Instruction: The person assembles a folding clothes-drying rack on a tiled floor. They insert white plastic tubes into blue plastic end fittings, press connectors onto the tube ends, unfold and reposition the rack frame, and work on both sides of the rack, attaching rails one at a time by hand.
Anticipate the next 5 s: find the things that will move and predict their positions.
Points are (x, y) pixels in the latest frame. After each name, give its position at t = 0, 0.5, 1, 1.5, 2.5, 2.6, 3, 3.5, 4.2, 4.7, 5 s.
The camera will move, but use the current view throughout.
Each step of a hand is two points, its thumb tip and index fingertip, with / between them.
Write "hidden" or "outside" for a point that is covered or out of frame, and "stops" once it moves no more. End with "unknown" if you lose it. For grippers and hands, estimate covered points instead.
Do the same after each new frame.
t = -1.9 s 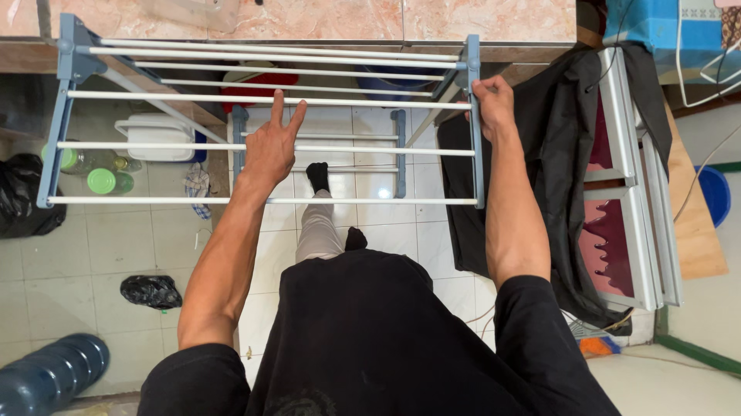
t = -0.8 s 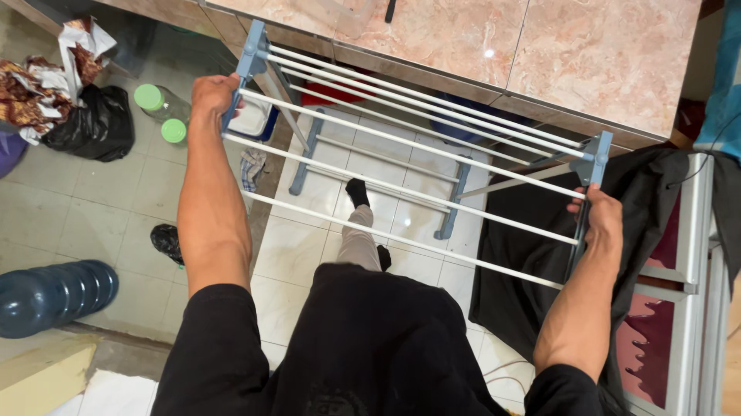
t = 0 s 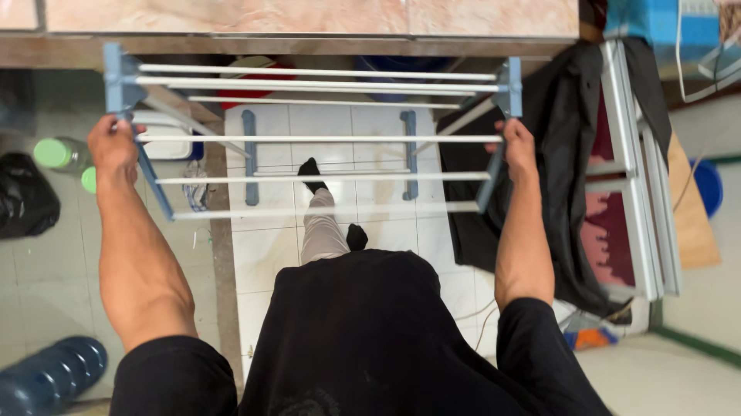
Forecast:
white and blue folding drying rack: (318, 125) (316, 112) (322, 110) (321, 100) stops
left hand: (126, 119)/(133, 116) (125, 115)/(128, 112) (146, 128)/(126, 109) (233, 127)/(234, 117) (225, 9)/(234, 5) (223, 8)/(235, 7) (223, 1)/(231, 2) (290, 1)/outside (453, 107)/(455, 105) (476, 126)/(478, 125) (476, 126)/(478, 125)
right hand: (511, 118)/(499, 126) (505, 116)/(494, 113) (492, 110)/(497, 105) (329, 126)/(326, 124) (240, 23)/(236, 8) (239, 19)/(235, 6) (231, 13)/outside (361, 27)/(363, 19) (506, 115)/(507, 111) (491, 129)/(493, 126) (490, 130)/(492, 127)

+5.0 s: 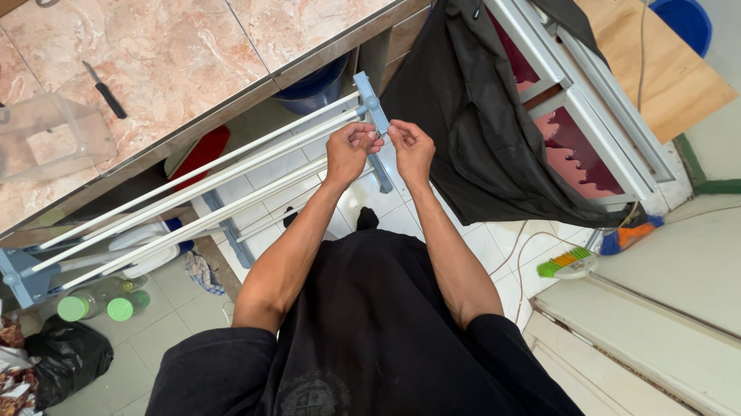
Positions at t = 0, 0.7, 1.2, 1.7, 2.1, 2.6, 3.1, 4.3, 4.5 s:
left hand: (372, 132)/(374, 130) (374, 132)/(374, 126) (377, 134)/(373, 129) (377, 133)/(379, 132) (376, 133)/(377, 130) (377, 135)/(375, 127) (376, 135)/(371, 121) (382, 140)/(374, 129) (385, 141)/(376, 136)

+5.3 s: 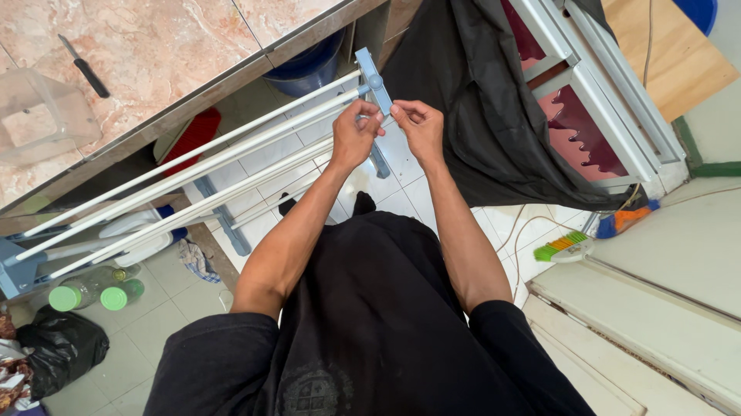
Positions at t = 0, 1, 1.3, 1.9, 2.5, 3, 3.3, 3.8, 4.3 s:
left hand: (380, 115)/(377, 115) (373, 111)/(380, 121) (380, 112)/(382, 121) (378, 111)/(378, 110) (375, 113)/(376, 113) (255, 146)/(258, 144) (130, 172)/(137, 171) outside (60, 112)/(69, 113)
right hand: (391, 108)/(392, 104) (393, 109)/(394, 104) (394, 106)/(395, 102) (392, 105)/(392, 101) (393, 103)/(395, 97) (274, 146)/(272, 139) (162, 171)/(157, 164) (53, 159)/(45, 152) (69, 138)/(48, 139)

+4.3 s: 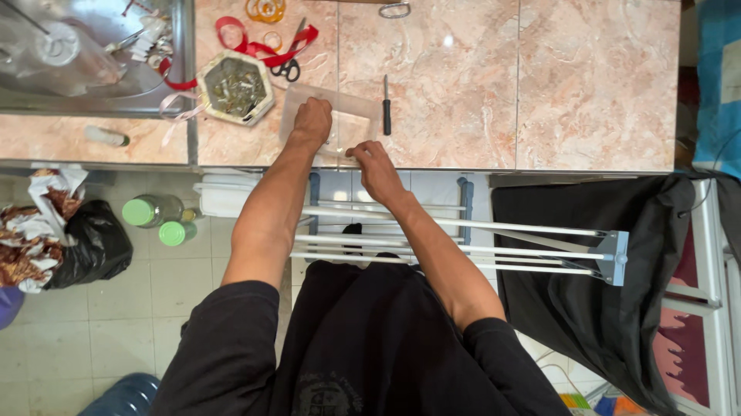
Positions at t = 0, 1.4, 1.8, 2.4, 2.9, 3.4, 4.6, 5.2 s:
left hand: (323, 112)/(324, 114) (378, 240)/(382, 237) (332, 273)/(335, 264) (268, 233)/(265, 219) (276, 239)/(282, 227) stops
right hand: (363, 162)/(348, 154) (389, 250)/(389, 243) (356, 281)/(354, 274) (299, 255)/(298, 247) (291, 247)/(291, 239) (291, 246)/(288, 240) (290, 243)/(290, 251) (292, 241)/(293, 249)

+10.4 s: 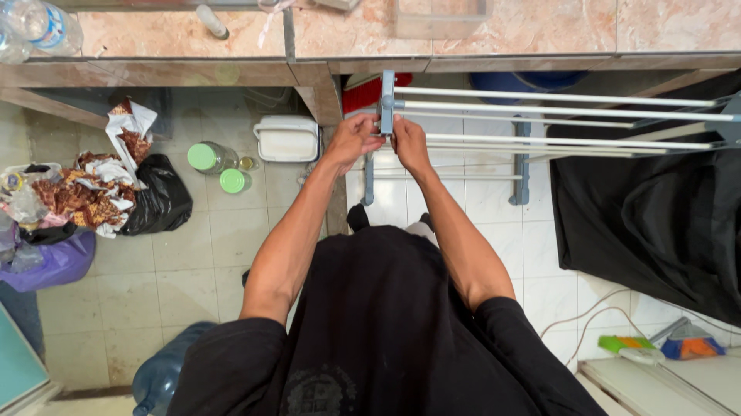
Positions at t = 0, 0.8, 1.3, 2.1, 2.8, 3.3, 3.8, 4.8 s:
white and blue folding drying rack: (552, 126) (552, 126) (552, 126) (552, 126) (556, 137) (579, 178) (591, 218) (563, 201)
left hand: (371, 125)/(379, 122) (380, 128)/(381, 121) (378, 129)/(379, 123) (379, 129)/(380, 124) (401, 110)/(406, 89) (427, 172)/(430, 160) (446, 218)/(447, 206) (426, 175)/(423, 175)
right hand: (397, 117)/(392, 139) (400, 119)/(397, 144) (403, 120)/(398, 143) (399, 118)/(398, 140) (385, 145)/(402, 130) (417, 217)/(429, 196) (445, 262)/(453, 242) (422, 223)/(429, 211)

